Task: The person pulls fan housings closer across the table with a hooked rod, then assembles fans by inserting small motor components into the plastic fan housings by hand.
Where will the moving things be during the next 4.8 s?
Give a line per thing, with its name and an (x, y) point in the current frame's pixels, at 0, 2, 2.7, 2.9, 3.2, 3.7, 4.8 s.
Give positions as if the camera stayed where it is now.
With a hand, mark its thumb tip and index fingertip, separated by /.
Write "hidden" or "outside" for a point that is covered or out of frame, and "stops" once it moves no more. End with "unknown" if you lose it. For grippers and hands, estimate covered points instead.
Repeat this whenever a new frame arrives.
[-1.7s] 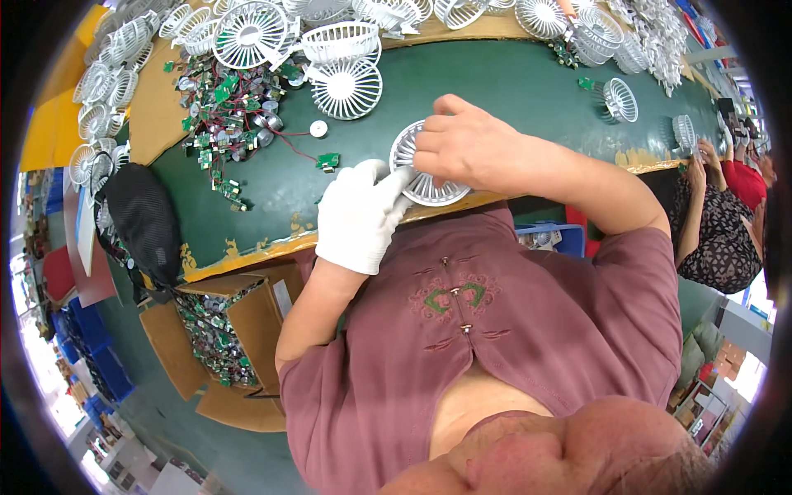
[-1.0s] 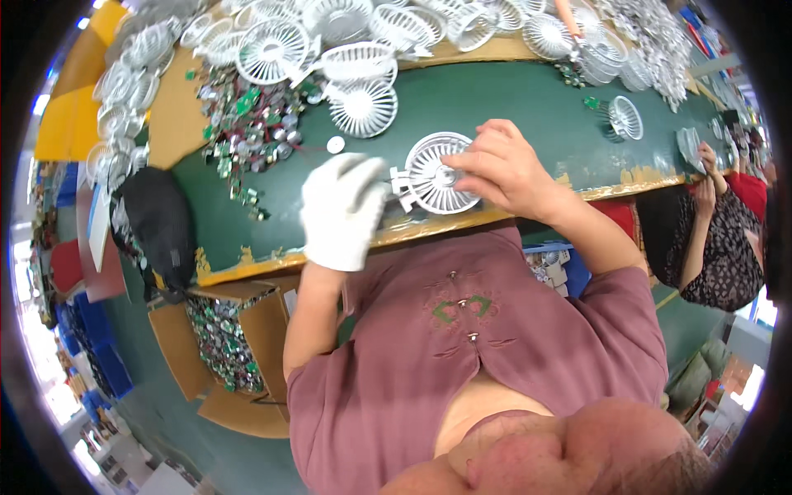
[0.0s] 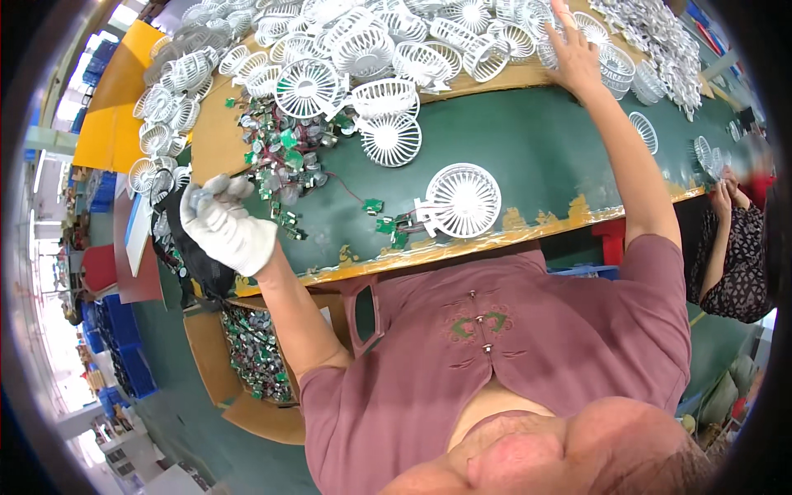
white fan housing: (463, 200) (463, 200) (463, 200) (463, 200) (463, 200) (463, 200) (617, 161)
white fan housing: (557, 47) (449, 193) (440, 201) (443, 196) (437, 188) (452, 195) (630, 149)
small motor with wired circuit board: (202, 202) (430, 228) hidden hidden hidden hidden hidden
left hand: (200, 195)/(191, 187) (445, 234)/(423, 181) (447, 220)/(436, 171) (449, 224)/(444, 194) (441, 221)/(440, 200) (440, 225)/(444, 206) (464, 223)/(441, 171)
right hand: (552, 66)/(546, 23) (455, 255)/(433, 218) (474, 193)/(472, 185) (476, 196)/(480, 184) (466, 202)/(470, 188) (474, 213)/(475, 195) (597, 185)/(627, 149)

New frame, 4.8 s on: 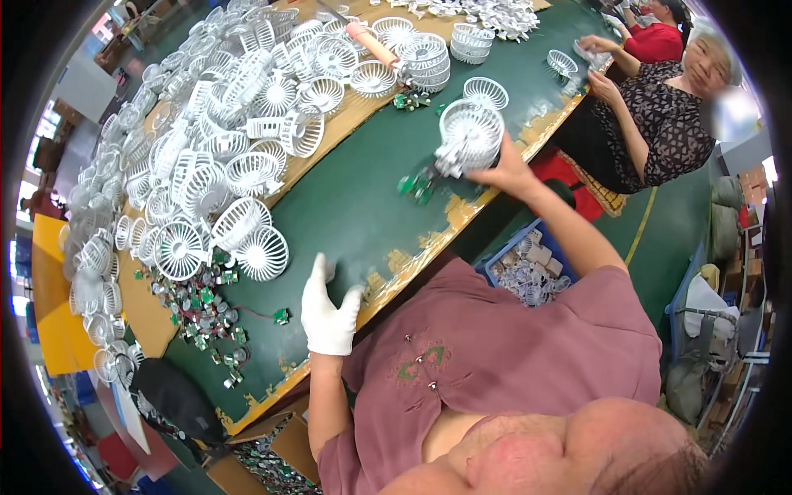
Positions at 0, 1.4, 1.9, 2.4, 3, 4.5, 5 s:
white fan housing: (470, 142) (493, 80) stops
white fan housing: (471, 126) (493, 67) stops
white fan housing: (261, 252) (261, 252) (307, 208) (318, 201) (331, 182) (338, 278) (346, 272)
white fan housing: (240, 222) (240, 222) (288, 170) (291, 169) (316, 136) (322, 130) (322, 130)
white fan housing: (179, 250) (179, 250) (179, 250) (182, 249) (271, 163) (292, 178) (292, 178)
left hand: (360, 289)/(318, 256) (248, 344)/(233, 346) (245, 318)/(235, 313) (175, 260)/(171, 258) (262, 155)/(253, 154) (359, 307)/(324, 272) (357, 303)/(345, 287)
right hand: (467, 175)/(479, 121) (295, 288)/(264, 280) (325, 223)/(298, 209) (333, 219)/(309, 177) (355, 150)/(321, 172) (352, 302)/(339, 283) (363, 270)/(360, 269)

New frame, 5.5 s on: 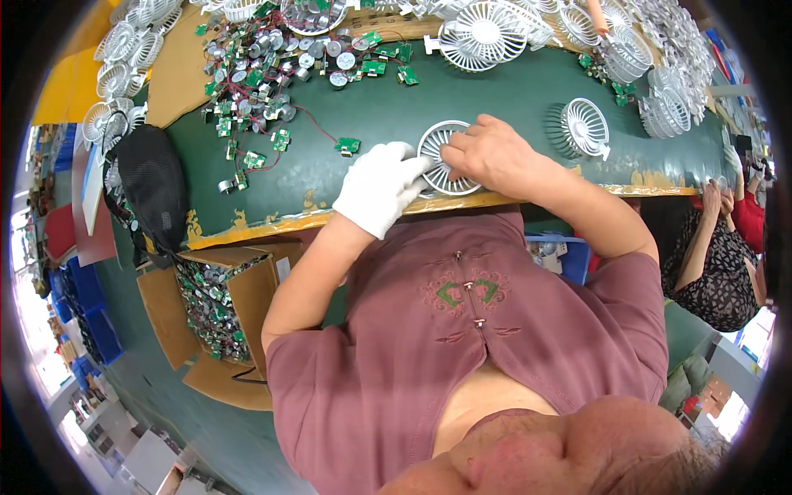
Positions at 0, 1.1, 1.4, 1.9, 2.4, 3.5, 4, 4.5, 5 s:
white fan housing: (520, 20) (520, 20) (533, 23) (541, 21) (511, 56) (445, 156) stops
small motor with wired circuit board: hidden hidden (366, 61) (243, 76) (172, 117) (428, 171) (444, 158) hidden hidden
left hand: (420, 182)/(426, 163) (353, 55)/(334, 65) (380, 69)/(362, 67) (253, 60)/(239, 52) (195, 101)/(156, 88) (412, 183)/(434, 140) (432, 192)/(426, 144) (416, 188)/(418, 165) (419, 191)/(414, 166)
right hand: (456, 175)/(463, 162) (499, 65)/(491, 33) (505, 40)/(532, 0) (542, 25)/(548, 17) (545, 74)/(533, 53) (468, 188)/(463, 147) (449, 165)/(459, 152) (445, 171)/(456, 160) (446, 175)/(451, 162)

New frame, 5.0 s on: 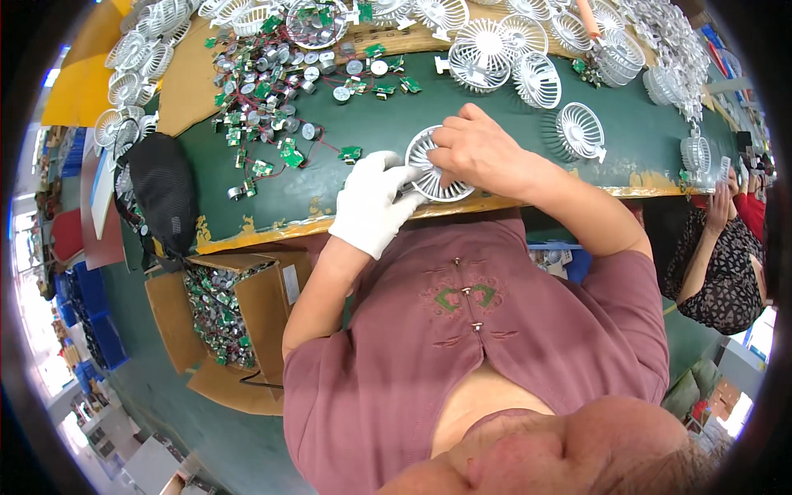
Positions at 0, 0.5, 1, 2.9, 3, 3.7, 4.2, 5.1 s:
white fan housing: (579, 131) (579, 131) (570, 126) (438, 155) (438, 156) (413, 159) (429, 160) (446, 159)
small motor with wired circuit board: hidden hidden hidden hidden hidden hidden (230, 194) (174, 97)
left hand: (420, 196)/(414, 172) (293, 122)/(292, 118) (321, 132)/(306, 122) (422, 193)/(421, 169) (422, 194)/(421, 170) (391, 192)/(395, 166) (237, 188)/(219, 173) (173, 83)/(172, 75)
right hand: (445, 180)/(449, 168) (594, 104)/(587, 76) (588, 150)/(586, 136) (445, 173)/(453, 160) (445, 174)/(453, 160) (415, 171)/(419, 169) (419, 176)/(422, 152) (523, 123)/(533, 105)

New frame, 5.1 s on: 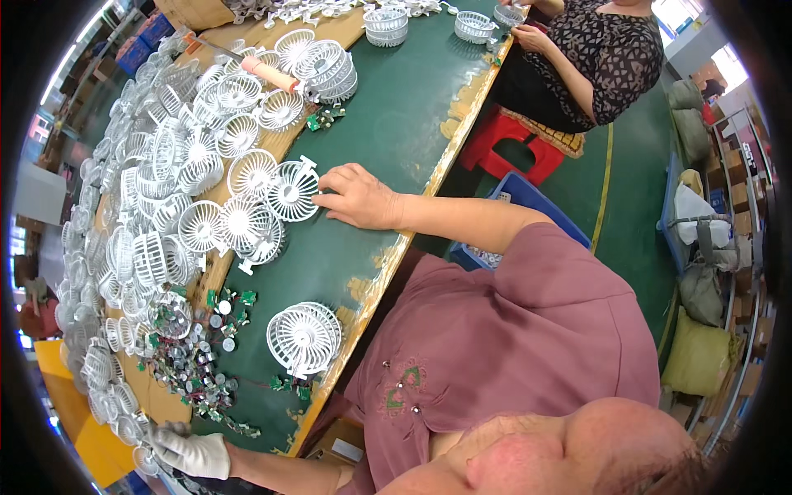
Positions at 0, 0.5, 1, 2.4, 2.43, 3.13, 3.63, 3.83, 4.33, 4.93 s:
white fan housing: (292, 191) (325, 199) (326, 187) (297, 269) (286, 285) (290, 335) (289, 344) stops
small motor with wired circuit board: (163, 436) (205, 406) (221, 401) (246, 409) (247, 409) (280, 395) hidden hidden hidden hidden
left hand: (155, 433)/(148, 424) (194, 419)/(187, 394) (207, 410)/(201, 385) (236, 405)/(226, 388) (238, 407)/(227, 389) (279, 390)/(242, 371) (327, 374)/(256, 365) (322, 364)/(278, 352) (314, 373)/(287, 359) (317, 373)/(291, 359)
right hand: (333, 218)/(320, 203) (332, 243)/(325, 211) (340, 222)/(331, 209) (359, 277)/(340, 282) (353, 295)/(335, 299) (326, 393)/(280, 380) (295, 371)/(292, 360) (300, 353)/(299, 345) stops

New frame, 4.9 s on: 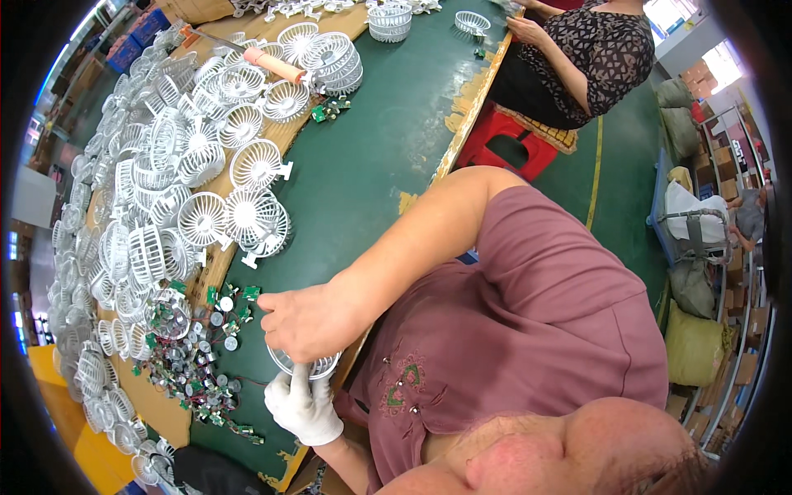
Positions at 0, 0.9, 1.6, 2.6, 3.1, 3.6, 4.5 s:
white fan housing: hidden (351, 234) (363, 46) stops
white fan housing: hidden (351, 229) (362, 41) stops
white fan housing: (250, 215) (250, 215) (250, 215) (236, 176) (341, 267) (350, 264) (330, 291)
white fan housing: hidden (350, 223) (360, 36) stops
white fan housing: (303, 343) (348, 214) (358, 30) stops
small motor with wired circuit board: hidden hidden hidden (262, 324) (174, 373) (138, 388) (208, 374)
left hand: (326, 370)/(300, 356) (345, 324)/(263, 314) (334, 309)/(304, 296) (274, 334)/(264, 318) (183, 372)/(160, 360) (160, 384)/(118, 366) (216, 385)/(191, 380)
right hand: (310, 352)/(309, 343) (378, 255)/(351, 181) (390, 56)/(399, 41) (258, 194)/(213, 144) (362, 278)/(339, 241) (376, 296)/(354, 288) (374, 294)/(363, 298)

